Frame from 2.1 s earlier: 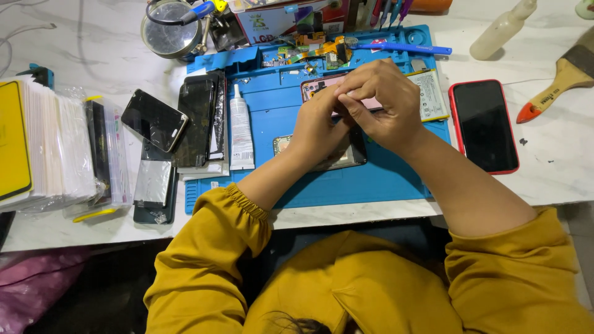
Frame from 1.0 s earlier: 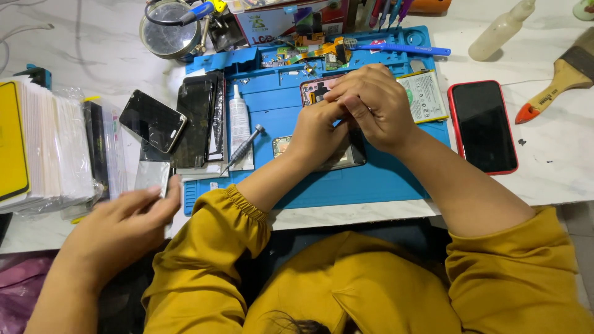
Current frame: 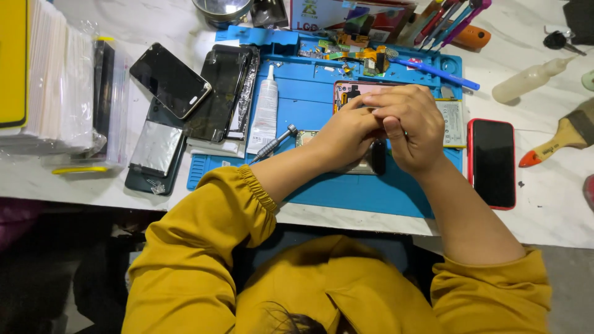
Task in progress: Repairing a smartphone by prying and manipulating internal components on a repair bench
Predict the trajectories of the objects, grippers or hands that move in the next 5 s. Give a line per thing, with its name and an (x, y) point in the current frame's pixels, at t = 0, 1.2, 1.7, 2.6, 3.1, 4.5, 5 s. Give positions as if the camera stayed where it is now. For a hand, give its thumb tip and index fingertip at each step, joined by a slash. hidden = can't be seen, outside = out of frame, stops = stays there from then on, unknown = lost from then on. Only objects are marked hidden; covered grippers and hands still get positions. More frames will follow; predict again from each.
gray precision screwdriver: hidden (400, 114) (402, 115) (387, 111) hidden (405, 112) (405, 110)
left hand: (380, 133)/(387, 130) (367, 128)/(373, 124) (367, 136)/(369, 131) (366, 136)/(363, 128) (361, 134)/(358, 128) (365, 133)/(365, 126) (364, 134)/(365, 127)
right hand: (387, 122)/(374, 116) (391, 100)/(403, 95) (398, 99)/(405, 98) (384, 110)/(392, 112) (381, 116)/(389, 119) (393, 104)/(408, 103) (398, 102)/(407, 101)

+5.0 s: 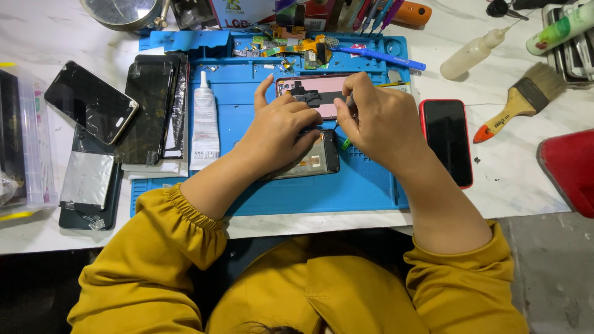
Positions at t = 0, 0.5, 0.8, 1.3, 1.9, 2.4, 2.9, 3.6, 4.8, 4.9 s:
gray precision screwdriver: (347, 105) (346, 105) (347, 106) (345, 108) (345, 109) (343, 110) (352, 113) (355, 115) (346, 107) (346, 108)
right hand: (339, 97)/(347, 95) (337, 98)/(344, 97) (333, 100)/(344, 98) (333, 102)/(343, 102) (328, 103)/(342, 99) (329, 95)/(336, 90) (334, 92)/(344, 92) (348, 95)/(353, 87) (335, 96)/(351, 96) (333, 99)/(352, 98)

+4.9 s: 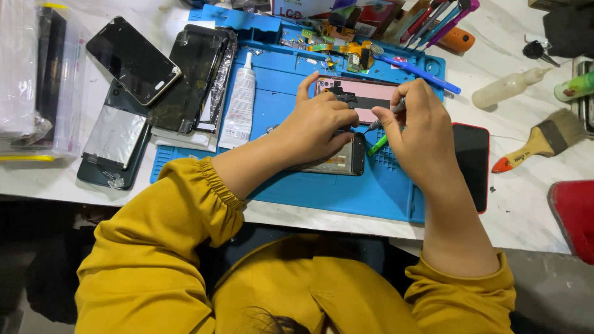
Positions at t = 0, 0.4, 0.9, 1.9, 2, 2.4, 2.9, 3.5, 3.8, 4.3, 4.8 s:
right hand: (377, 104)/(395, 107) (375, 111)/(394, 113) (380, 119)/(388, 116) (377, 104)/(389, 105) (379, 100)/(391, 101) (365, 107)/(382, 102) (376, 99)/(379, 93) (381, 108)/(398, 95) (376, 108)/(404, 93) (373, 103)/(397, 92) (372, 102)/(390, 90)

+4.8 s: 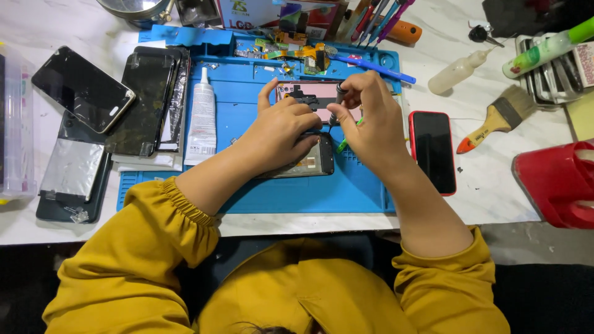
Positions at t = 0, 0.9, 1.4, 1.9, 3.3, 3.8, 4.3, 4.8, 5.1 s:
left hand: (316, 139)/(316, 129) (316, 140)/(313, 135) (316, 140)/(314, 134) (317, 140)/(314, 134) (316, 134)/(311, 131) (315, 133)/(311, 131) (315, 131)/(309, 129) (305, 114)/(306, 113) (305, 112)/(309, 110)
right hand: (330, 102)/(345, 88) (336, 102)/(347, 80) (332, 104)/(339, 81) (336, 100)/(345, 84) (333, 100)/(350, 84) (326, 102)/(342, 87) (327, 107)/(350, 97) (327, 119)/(337, 110) (328, 106)/(344, 102)

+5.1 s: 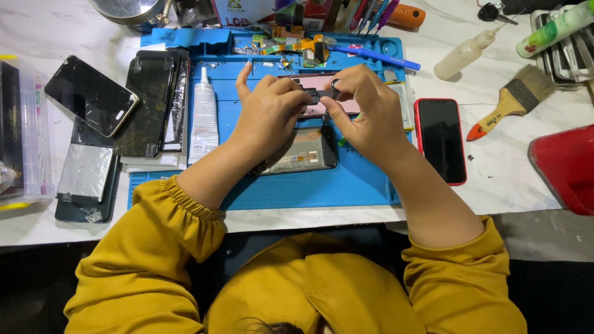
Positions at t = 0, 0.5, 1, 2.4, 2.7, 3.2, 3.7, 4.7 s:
opened smartphone chassis: (291, 151) (291, 151) (291, 151) (291, 151) (291, 151) (291, 152) (289, 152) (311, 129)
gray precision screwdriver: (332, 94) (336, 97) (337, 99) hidden hidden (332, 99) (352, 88) (372, 67)
left hand: (305, 106)/(308, 104) (323, 118)/(324, 116) (324, 120)/(318, 114) (325, 119)/(331, 110) (325, 118)/(329, 96) (319, 153)/(314, 124) (309, 184)/(306, 128) (316, 125)/(304, 114)
right hand: (324, 98)/(340, 93) (327, 97)/(341, 103) (330, 97)/(343, 107) (324, 99)/(341, 114) (316, 103)/(331, 113) (323, 96)/(337, 87) (356, 74)/(364, 62) (367, 60)/(375, 40)

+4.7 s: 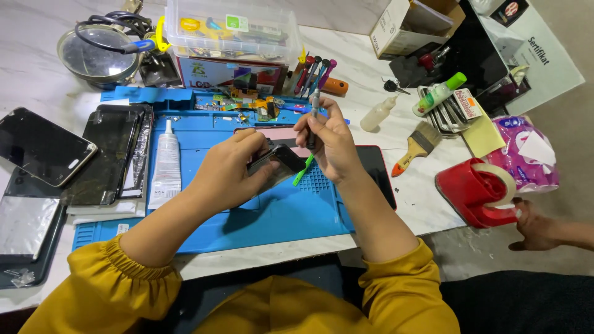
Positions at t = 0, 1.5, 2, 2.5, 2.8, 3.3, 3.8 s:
opened smartphone chassis: (269, 169) (243, 156) (238, 158) (233, 162) (233, 164) (235, 163) (229, 165)
gray precision screwdriver: (314, 121) (291, 141) (289, 144) (285, 144) stops
left hand: (273, 166)/(262, 157) (243, 122)/(261, 118) (246, 122)/(265, 113) (246, 130)/(258, 115) (245, 129)/(259, 121) (243, 130)/(255, 125) (249, 133)/(256, 115)
right hand: (310, 116)/(314, 101) (284, 139)/(278, 130) (282, 142)/(276, 133) (281, 137)/(284, 151) (275, 147)/(288, 145) (287, 144)/(282, 147) (276, 140)/(280, 161)

